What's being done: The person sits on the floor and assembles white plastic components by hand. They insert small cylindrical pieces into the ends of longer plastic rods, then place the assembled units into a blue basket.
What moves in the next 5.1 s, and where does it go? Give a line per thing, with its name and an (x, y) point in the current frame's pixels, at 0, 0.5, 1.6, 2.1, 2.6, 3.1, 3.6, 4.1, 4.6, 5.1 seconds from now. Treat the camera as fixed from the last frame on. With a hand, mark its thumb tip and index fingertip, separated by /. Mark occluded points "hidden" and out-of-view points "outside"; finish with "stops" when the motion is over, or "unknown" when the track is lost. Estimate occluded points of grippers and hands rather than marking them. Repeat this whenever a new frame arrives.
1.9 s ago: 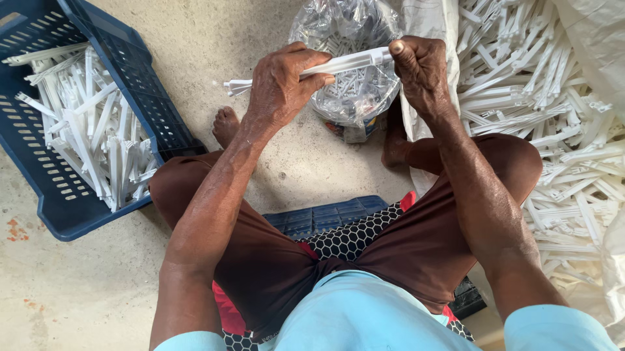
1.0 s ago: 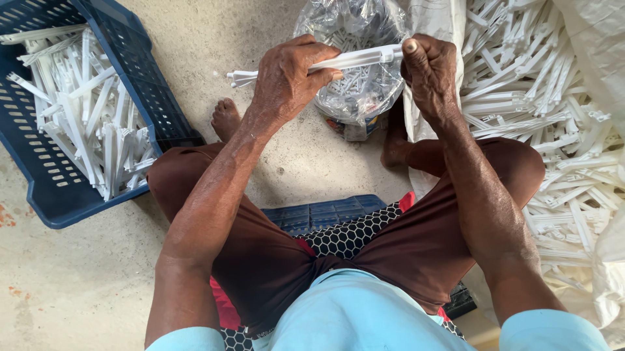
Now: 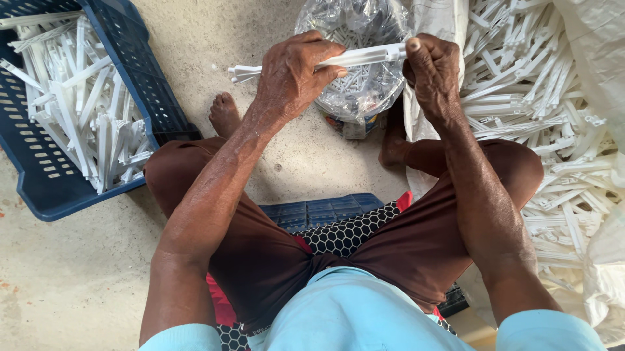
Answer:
left hand: (345, 75)/(343, 53) (343, 75)/(341, 53) (344, 73)/(341, 54) (344, 72)/(340, 48) (344, 74)/(342, 49) (342, 69)/(338, 45) (340, 67)/(336, 40) (92, 48)/(51, 47) (206, 19)/outside outside
right hand: (414, 41)/(413, 71) (411, 40)/(413, 64) (419, 32)/(411, 69) (408, 36)/(409, 64) (413, 35)/(406, 70) (408, 36)/(400, 67) (407, 32)/(402, 67) (434, 42)/(434, 47) outside/(568, 46) (476, 121)/(473, 124)

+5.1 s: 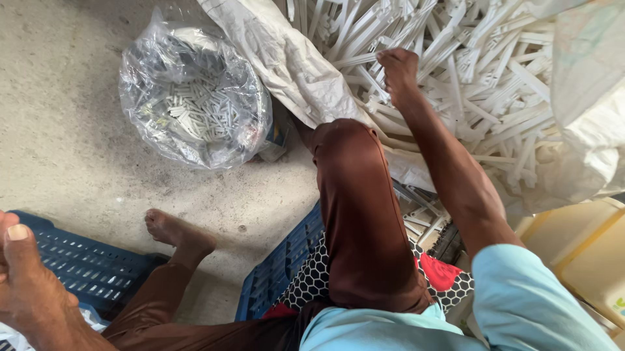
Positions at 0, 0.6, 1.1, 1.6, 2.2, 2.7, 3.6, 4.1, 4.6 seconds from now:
white plastic rod: hidden hidden (457, 39) (279, 249) (208, 346) (254, 273) (247, 261) stops
white plastic rod: hidden hidden (439, 36) (251, 270) outside (240, 282) (233, 269) (236, 264) (236, 264)
handful of small white pegs: hidden hidden hidden hidden (289, 232) (300, 234) (277, 227) hidden hidden
left hand: (25, 234)/(5, 227) (59, 222)/(21, 209) (66, 242)/(10, 222) (277, 281)/(246, 259) outside (251, 277)/(249, 272) (245, 263)/(245, 261) (249, 260)/(248, 258) (252, 259)/(249, 258)
right hand: (379, 55)/(379, 58) (372, 32)/(382, 36) (465, 27)/(473, 24) (263, 265)/(262, 254) (286, 223)/(277, 224) (296, 227)/(292, 222) (276, 224)/(271, 217) (275, 226)/(274, 220) (274, 229)/(277, 219)

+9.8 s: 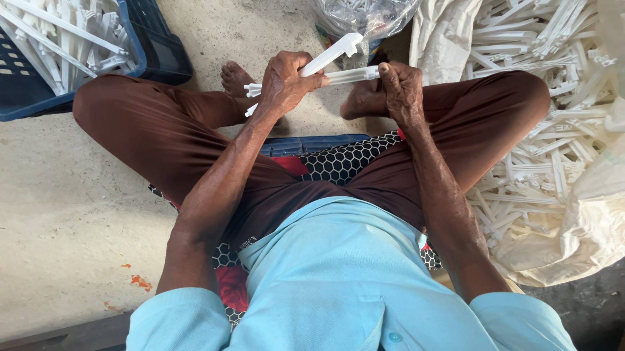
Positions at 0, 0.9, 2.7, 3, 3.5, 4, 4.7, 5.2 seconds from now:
white plastic rod: (305, 72) (307, 76) hidden (285, 31) (323, 83) (311, 78) (315, 83) (317, 82)
handful of small white pegs: hidden hidden (398, 85) (397, 86) (403, 61) (394, 69) (398, 65) (400, 63)
left hand: (327, 80)/(320, 77) (330, 81)/(320, 79) outside (281, 29)/(295, 37) (340, 83)/(332, 81) (332, 71)/(327, 70) (336, 77)/(329, 82) (338, 78)/(333, 81)
right hand: (382, 64)/(382, 83) (381, 61)/(394, 86) (393, 83)/(404, 75) (399, 70)/(393, 70) (405, 63)/(402, 57) (393, 69)/(407, 67) (408, 59)/(411, 57) (401, 65)/(409, 52)

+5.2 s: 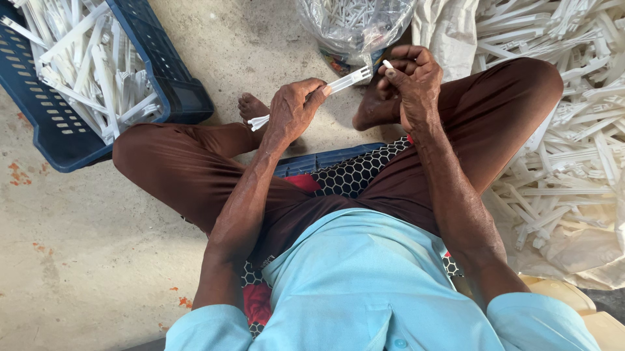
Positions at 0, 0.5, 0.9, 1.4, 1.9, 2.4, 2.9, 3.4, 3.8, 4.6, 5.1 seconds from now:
right hand: (388, 68)/(396, 55) (375, 77)/(371, 71) (376, 80)/(376, 76) (374, 78)/(380, 84) (384, 74)/(382, 80) (382, 70)/(381, 82) (372, 78)/(377, 97) (373, 81)/(378, 95) (374, 85)/(378, 91) (368, 81)/(376, 98) (370, 82)/(375, 99)

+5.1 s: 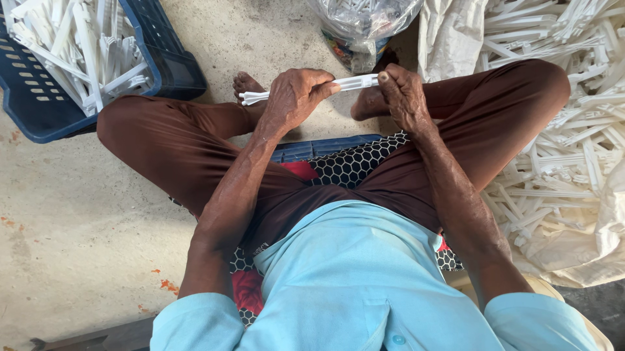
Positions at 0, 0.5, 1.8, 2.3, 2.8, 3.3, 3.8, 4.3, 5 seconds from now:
left hand: (340, 89)/(335, 85) (340, 90)/(334, 88) (339, 90)/(332, 89) (340, 89)/(331, 88) (340, 92)/(331, 88) (339, 93)/(332, 91) (342, 90)/(331, 89) (341, 88)/(332, 88) (54, 10)/(50, 9)
right hand: (381, 73)/(383, 91) (377, 70)/(384, 85) (382, 77)/(387, 83) (385, 68)/(383, 84) (377, 67)/(381, 89) (375, 75)/(387, 89) (378, 65)/(380, 91) (382, 75)/(387, 87) (387, 89)/(392, 84)

